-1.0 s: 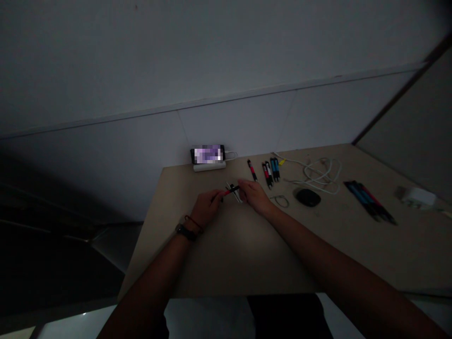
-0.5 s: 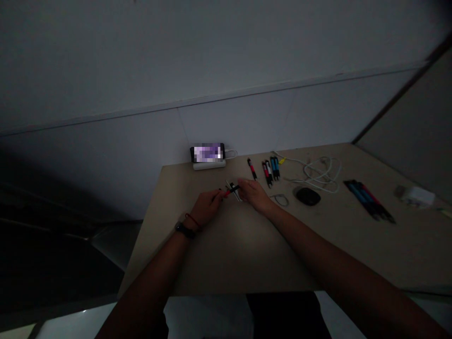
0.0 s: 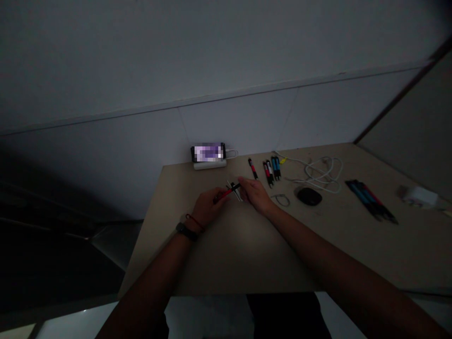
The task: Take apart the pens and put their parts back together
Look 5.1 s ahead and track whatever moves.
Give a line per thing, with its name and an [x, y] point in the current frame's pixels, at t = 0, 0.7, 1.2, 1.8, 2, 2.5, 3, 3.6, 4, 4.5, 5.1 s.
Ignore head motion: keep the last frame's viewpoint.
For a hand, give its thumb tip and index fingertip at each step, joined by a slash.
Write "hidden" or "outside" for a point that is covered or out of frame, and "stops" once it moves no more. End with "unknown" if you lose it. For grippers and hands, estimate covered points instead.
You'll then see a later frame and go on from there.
left hand: [228, 199]/[227, 194] [227, 196]/[230, 202] [226, 192]/[230, 201] [221, 189]/[219, 193] [221, 189]/[219, 197] [218, 187]/[214, 200] [226, 197]/[222, 191] [220, 190]/[222, 200] [226, 195]/[221, 195] [226, 193]/[227, 199] [228, 196]/[226, 200]

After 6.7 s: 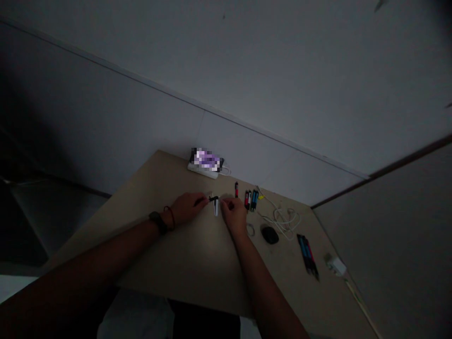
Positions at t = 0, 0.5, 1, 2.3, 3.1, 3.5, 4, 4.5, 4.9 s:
red and black pen: [207, 200] [207, 201] [206, 201] [209, 204] [210, 208] [210, 211] [211, 206] [212, 210] [214, 214]
left hand: [208, 202]/[205, 207] [209, 203]/[205, 208] [210, 204]/[205, 210] [212, 208]/[210, 210] [214, 210]/[212, 218] [215, 211]/[211, 221] [215, 212]/[215, 213] [217, 213]/[214, 220] [219, 212]/[208, 223]
right hand: [223, 201]/[222, 203] [226, 199]/[225, 196] [220, 200]/[218, 207] [220, 200]/[221, 219] [219, 202]/[218, 220] [219, 206]/[214, 221] [220, 200]/[220, 220] [218, 202]/[219, 218] [221, 205]/[222, 220]

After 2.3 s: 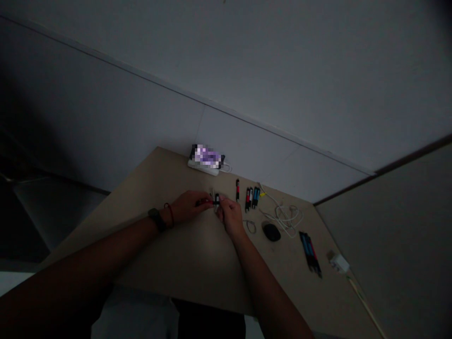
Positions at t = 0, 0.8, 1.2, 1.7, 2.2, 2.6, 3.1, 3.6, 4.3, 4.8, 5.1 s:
red and black pen: [209, 202] [210, 205] [211, 209] [211, 204] [212, 207] [214, 211] [212, 208] [212, 205] stops
left hand: [212, 206]/[211, 207] [215, 207]/[213, 215] [215, 208]/[212, 218] [216, 210]/[215, 210] [218, 210]/[215, 218] [220, 209]/[209, 221] [217, 208]/[212, 221] [216, 209]/[212, 206] [216, 209]/[211, 203] [213, 204]/[209, 210] [213, 205]/[208, 210]
right hand: [221, 197]/[221, 216] [219, 199]/[219, 217] [219, 203]/[215, 219] [221, 197]/[220, 218] [219, 200]/[220, 215] [222, 202]/[223, 218] [218, 201]/[220, 213] [222, 197]/[223, 210] [219, 197]/[218, 209] [216, 199]/[214, 207] [215, 201]/[214, 207]

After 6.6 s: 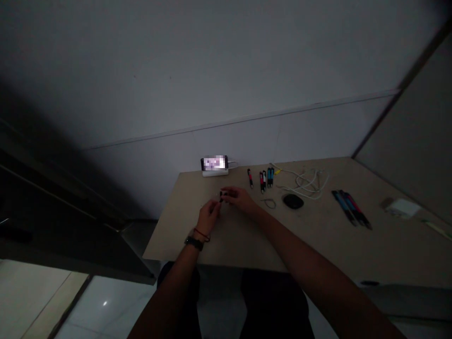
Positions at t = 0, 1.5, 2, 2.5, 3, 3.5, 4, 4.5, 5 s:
black pen grip tube: hidden hidden hidden hidden [230, 193] [232, 191] [237, 187] [239, 188] [242, 190]
left hand: [221, 204]/[220, 209] [220, 207]/[222, 208] [220, 207]/[225, 206] [229, 197]/[230, 204] stops
right hand: [222, 198]/[220, 193] [221, 199]/[221, 197] [226, 193]/[228, 190] [228, 190]/[229, 187] [230, 189]/[232, 186] [232, 186]/[237, 185] [238, 181]/[242, 182] [236, 187]/[238, 187] [235, 192]/[237, 188]

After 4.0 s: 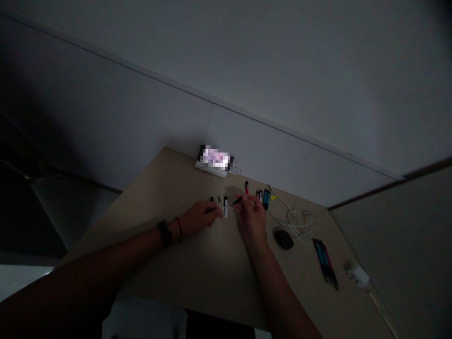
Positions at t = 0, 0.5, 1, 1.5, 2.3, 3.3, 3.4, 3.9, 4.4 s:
black pen grip tube: [237, 202] [236, 202] [238, 205] [247, 204] hidden hidden hidden [228, 191] [228, 184]
right hand: [244, 197]/[245, 198] [235, 200]/[236, 199] [230, 204]/[232, 199] [242, 199]/[237, 200] [226, 205]/[227, 211] [233, 202]/[232, 200] [230, 204]/[228, 202] [226, 208]/[223, 206] [226, 209]/[223, 207]

